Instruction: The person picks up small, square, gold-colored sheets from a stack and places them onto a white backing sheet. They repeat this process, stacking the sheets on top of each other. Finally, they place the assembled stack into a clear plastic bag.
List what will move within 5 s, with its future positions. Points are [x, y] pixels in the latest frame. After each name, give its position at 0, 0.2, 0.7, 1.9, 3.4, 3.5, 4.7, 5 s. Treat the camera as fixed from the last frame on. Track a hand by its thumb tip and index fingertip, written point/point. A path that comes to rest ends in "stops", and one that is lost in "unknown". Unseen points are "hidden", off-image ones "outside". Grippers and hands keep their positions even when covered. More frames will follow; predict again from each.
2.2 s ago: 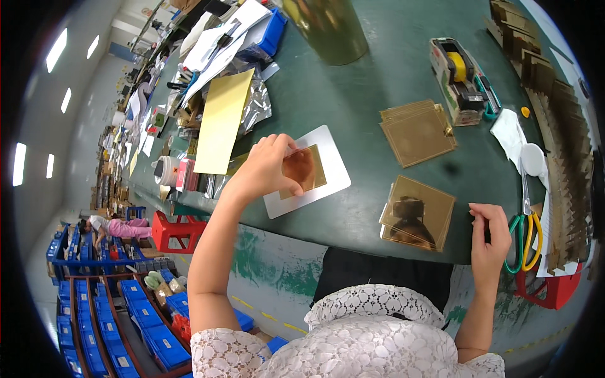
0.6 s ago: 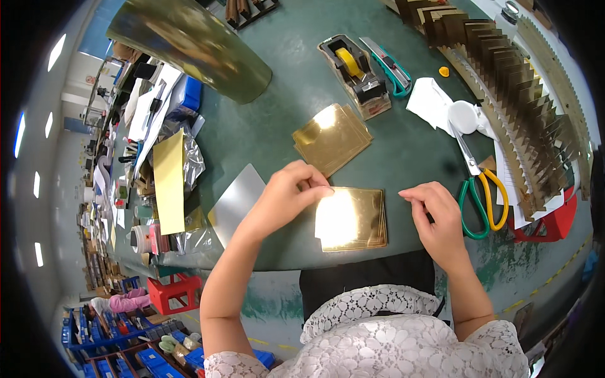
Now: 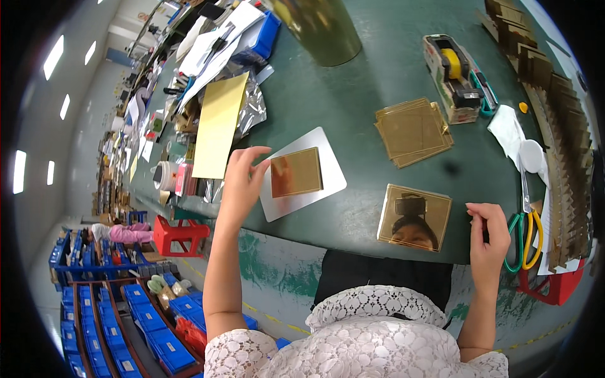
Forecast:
square gold sheet: [296, 172] [299, 173] [301, 172] [413, 133] [413, 133] [413, 133] [413, 133] hidden
thick stack of gold sheets: [414, 218] [414, 218] [414, 218] [422, 221] [414, 250] [415, 245] [423, 242] [439, 243]
left hand: [266, 164]/[268, 152] [275, 182]/[290, 173] [293, 196]/[295, 151] [391, 248]/[423, 190] [386, 257]/[394, 240] [389, 253]/[394, 237] [417, 286]/[418, 233] [423, 288]/[427, 224]
right hand: [477, 217]/[472, 207] [478, 215]/[474, 207] [476, 216]/[472, 206] [467, 220]/[467, 212] [425, 257]/[431, 222] [426, 252]/[436, 212] [402, 288]/[435, 207] [413, 282]/[452, 208]

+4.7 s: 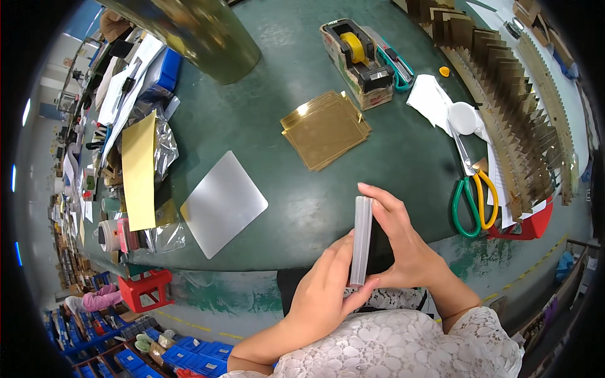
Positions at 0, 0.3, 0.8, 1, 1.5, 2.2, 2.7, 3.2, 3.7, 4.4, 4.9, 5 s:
thick stack of gold sheets: [361, 241] [376, 237] [374, 235] [373, 236] [373, 239] [373, 239] [366, 239] [357, 235] [355, 235] [355, 234] [379, 239] [381, 238]
square gold sheet: hidden hidden hidden hidden hidden hidden hidden hidden hidden [348, 225] [343, 231] [330, 224]
left hand: [372, 281]/[354, 232] [377, 284]/[360, 220] [380, 280]/[363, 216] [378, 280]/[361, 217] [372, 273]/[361, 218] [374, 266]/[362, 216] [355, 261]/[360, 237] [373, 270]/[357, 242] [368, 269]/[351, 240] [368, 268]/[347, 235] [311, 241]/[310, 243] [292, 237]/[302, 244]
right hand: [356, 290]/[362, 203] [367, 279]/[381, 199] [365, 278]/[383, 198] [364, 278]/[381, 197] [364, 278]/[381, 193] [364, 277]/[380, 193] [361, 281]/[381, 192] [365, 282]/[383, 193] [362, 282]/[386, 194] [360, 283]/[387, 194] [360, 284]/[388, 192] [361, 284]/[392, 189]

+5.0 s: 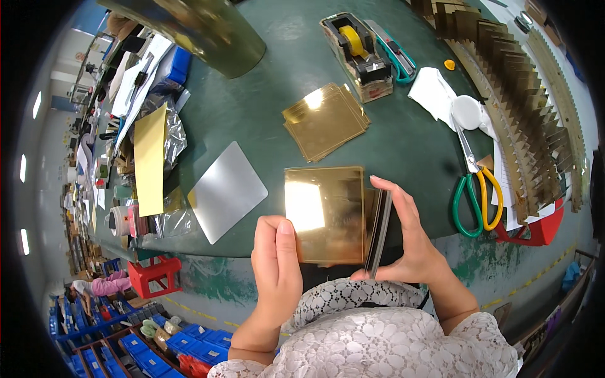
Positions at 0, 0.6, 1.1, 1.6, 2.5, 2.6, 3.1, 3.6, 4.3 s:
square gold sheet: [324, 215] [226, 194] [225, 191] [225, 191] [228, 194] [229, 194] [229, 194] [246, 217] [297, 211]
left hand: [286, 225]/[297, 233] [195, 186]/[204, 191] [206, 212]/[215, 200] [211, 198]/[206, 182] [222, 220]/[219, 207] [215, 220]/[216, 207] [224, 193]/[230, 176] [250, 238]/[236, 206] [273, 224]/[270, 196]
right hand: [355, 277]/[385, 181] [354, 273]/[371, 182] [357, 274]/[382, 179] [358, 272]/[384, 177] [357, 274]/[382, 179] [357, 274]/[384, 179] [357, 271]/[381, 177] [355, 273]/[376, 182] [351, 272]/[376, 179]

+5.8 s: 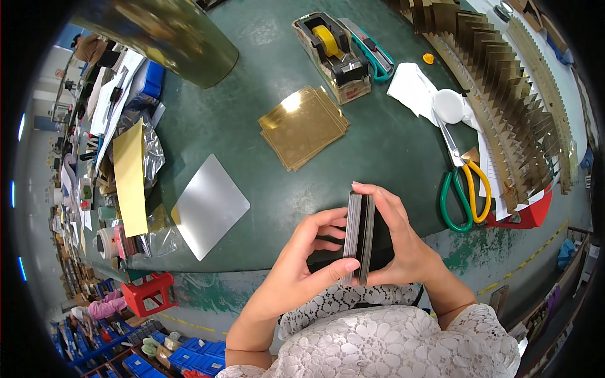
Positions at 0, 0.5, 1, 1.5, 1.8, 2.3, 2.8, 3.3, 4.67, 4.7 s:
thick stack of gold sheets: [358, 238] [357, 236] [353, 236] [362, 236] [365, 234] [366, 235] [369, 231] stops
square gold sheet: hidden hidden hidden [331, 228] [318, 232] [307, 220] [214, 204] [215, 199] [207, 190] [206, 188]
left hand: [357, 265]/[344, 212] [348, 260]/[342, 212] [343, 258]/[334, 214] [308, 241]/[303, 241] [275, 241]/[283, 246] [261, 229]/[270, 235] [182, 207]/[190, 209] [194, 221]/[200, 209] [214, 210]/[187, 183] [213, 209]/[187, 181]

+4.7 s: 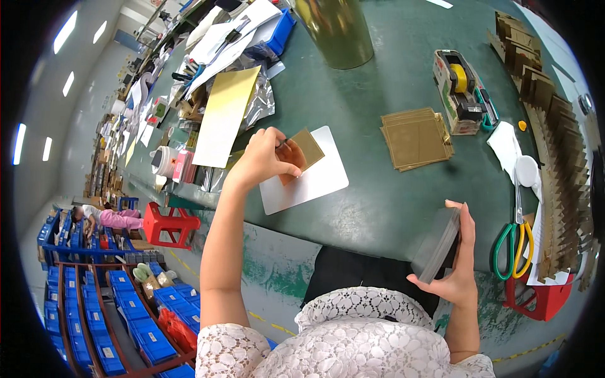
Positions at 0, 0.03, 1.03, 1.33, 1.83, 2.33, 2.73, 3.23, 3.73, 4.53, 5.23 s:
square gold sheet: [300, 156] [299, 154] [300, 165] [305, 180] [311, 195] [402, 212] hidden hidden hidden hidden hidden
left hand: [299, 176]/[282, 141] [298, 175]/[282, 140] [275, 177]/[287, 163] [311, 206]/[302, 168] [291, 219]/[306, 188] [382, 236]/[389, 198] [417, 274]/[428, 232] [411, 257]/[424, 234] [414, 253]/[423, 228] [414, 256]/[424, 231] [415, 249]/[424, 230]

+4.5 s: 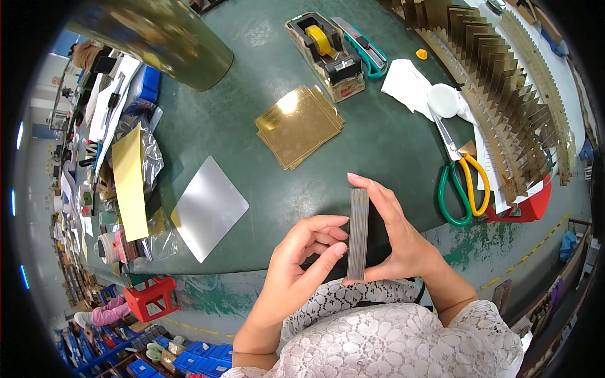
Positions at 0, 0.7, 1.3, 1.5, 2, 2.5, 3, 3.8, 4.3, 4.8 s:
thin pile of gold sheets: [299, 127] [299, 127] [299, 127] [299, 127] [299, 127] [299, 127] [312, 121] [296, 144] [348, 227] [350, 232]
left hand: [342, 251]/[341, 221] [337, 245]/[341, 220] [342, 247]/[342, 218] [350, 248]/[342, 212] [346, 241]/[343, 212] [343, 230]/[346, 202] [311, 156]/[288, 105] [298, 177]/[264, 145] [348, 249]/[339, 210] [338, 255]/[341, 215]

